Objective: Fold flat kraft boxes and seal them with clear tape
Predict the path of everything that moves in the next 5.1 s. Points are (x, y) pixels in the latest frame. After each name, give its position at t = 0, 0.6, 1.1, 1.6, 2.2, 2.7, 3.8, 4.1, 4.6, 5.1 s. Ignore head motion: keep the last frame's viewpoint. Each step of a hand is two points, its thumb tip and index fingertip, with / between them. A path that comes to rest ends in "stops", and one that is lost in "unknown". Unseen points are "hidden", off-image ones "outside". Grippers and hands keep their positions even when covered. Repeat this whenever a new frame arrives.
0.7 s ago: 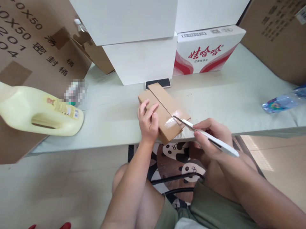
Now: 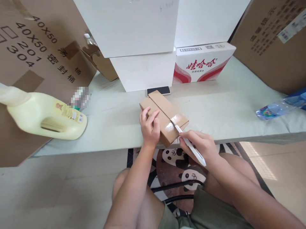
small kraft box: (164, 118) (161, 116) (153, 111) (159, 110) (168, 118) (158, 128) (216, 81) (232, 67) stops
white utility knife: (189, 144) (227, 140) (194, 111) (197, 107) stops
left hand: (154, 118)/(158, 112) (149, 117)/(152, 110) (133, 113)/(139, 112) (142, 117)/(139, 110) (143, 115)/(143, 111) (138, 115)/(137, 118) (146, 112)/(150, 111) (143, 111)/(147, 110) (110, 117)/(114, 115) (98, 115)/(102, 113)
right hand: (182, 138)/(181, 143) (211, 131)/(211, 129) (187, 126)/(183, 119) (177, 123)/(176, 112) (204, 111)/(199, 117) (204, 112)/(196, 118) unknown

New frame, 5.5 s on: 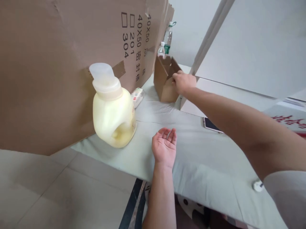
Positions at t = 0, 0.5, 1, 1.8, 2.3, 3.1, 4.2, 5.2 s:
white utility knife: (258, 186) (258, 186) (258, 186) (258, 186) (258, 186) (258, 186) hidden outside
small kraft box: (167, 79) (255, 172) (262, 173) (261, 179) (231, 143) (266, 174) (253, 177) (248, 174)
left hand: (159, 131)/(164, 130) (224, 162)/(213, 142) (274, 171)/(243, 159) (271, 177)/(251, 158) (215, 145)/(207, 142) (248, 176)/(230, 164) (279, 189)/(272, 175) (271, 184)/(273, 176)
right hand: (174, 83)/(174, 83) outside outside outside outside/(287, 177) outside unknown

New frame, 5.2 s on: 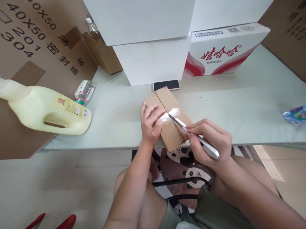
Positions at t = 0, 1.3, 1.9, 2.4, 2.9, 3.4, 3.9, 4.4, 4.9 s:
white utility knife: (195, 136) (201, 108) (219, 114) stops
small kraft box: (168, 118) (162, 110) (171, 107) (179, 106) (181, 104) stops
left hand: (159, 118)/(167, 111) (136, 113)/(138, 109) (142, 116)/(141, 106) (134, 110)/(136, 109) (134, 113)/(130, 111) (139, 116)/(131, 111) (134, 114)/(128, 113) (144, 128)/(142, 124) (162, 129)/(160, 125)
right hand: (192, 134)/(190, 139) (195, 122)/(192, 117) (186, 124)/(189, 116) (192, 119)/(200, 115) (193, 119)/(203, 117) (193, 119)/(202, 118) (193, 119)/(203, 119) (193, 119)/(201, 117) (193, 119)/(201, 117)

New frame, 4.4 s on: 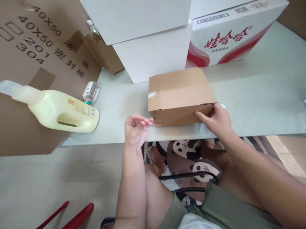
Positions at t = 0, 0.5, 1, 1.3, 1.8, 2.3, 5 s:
small kraft box: (181, 97) (179, 96) (179, 95) (178, 96) (178, 96) (178, 96) (302, 68)
left hand: (144, 122)/(142, 119) (162, 123)/(161, 120) (165, 126)/(158, 118) (163, 128)/(155, 116) (160, 125)/(155, 120) (163, 131)/(158, 121) (136, 110)/(139, 112)
right hand: (196, 113)/(205, 110) (196, 112)/(204, 110) (195, 113)/(204, 112) (195, 113)/(205, 113) (194, 114)/(203, 113) (194, 114)/(202, 112) (305, 95)/outside

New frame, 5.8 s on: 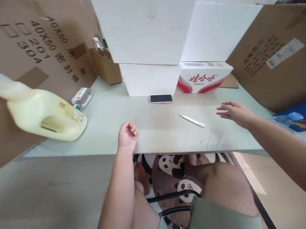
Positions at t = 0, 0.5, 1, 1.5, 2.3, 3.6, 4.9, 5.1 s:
small kraft box: (106, 67) (106, 67) (106, 67) (97, 74) (102, 90) stops
small kraft box: hidden (107, 56) (107, 56) (107, 56) (110, 80) (152, 124) (198, 140) (206, 140)
left hand: (130, 122)/(130, 128) (107, 123)/(102, 133) (98, 124)/(94, 136) (100, 123)/(96, 132) (91, 129)/(86, 139) (115, 120)/(123, 112) (167, 131)/(161, 129) (170, 134)/(171, 135)
right hand: (219, 107)/(221, 105) (141, 105)/(141, 101) (105, 85)/(104, 79) (102, 80)/(106, 73) (93, 80)/(99, 79) (179, 138)/(185, 126) (207, 133)/(206, 126) (210, 129)/(213, 121)

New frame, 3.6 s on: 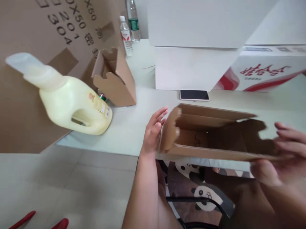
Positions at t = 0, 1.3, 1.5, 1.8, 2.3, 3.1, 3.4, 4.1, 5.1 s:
white utility knife: (228, 124) (228, 124) (228, 124) (228, 124) (228, 124) (251, 117) (255, 123) (290, 141) (281, 178)
small kraft box: (218, 135) outside outside (298, 170) outside (272, 133) (294, 136) (258, 138) (262, 139)
left hand: (160, 122)/(165, 110) (228, 145)/(216, 140) (242, 153)/(235, 151) (244, 154)/(233, 146) (263, 166)/(252, 128) (223, 136)/(220, 133) (264, 115)/(258, 92) (268, 104)/(251, 104) (268, 103)/(251, 105)
right hand: (255, 161)/(274, 146) (304, 160)/(298, 148) (304, 153)/outside (298, 146)/(291, 134) outside/(293, 130) outside/(284, 134) outside/(302, 139) outside outside

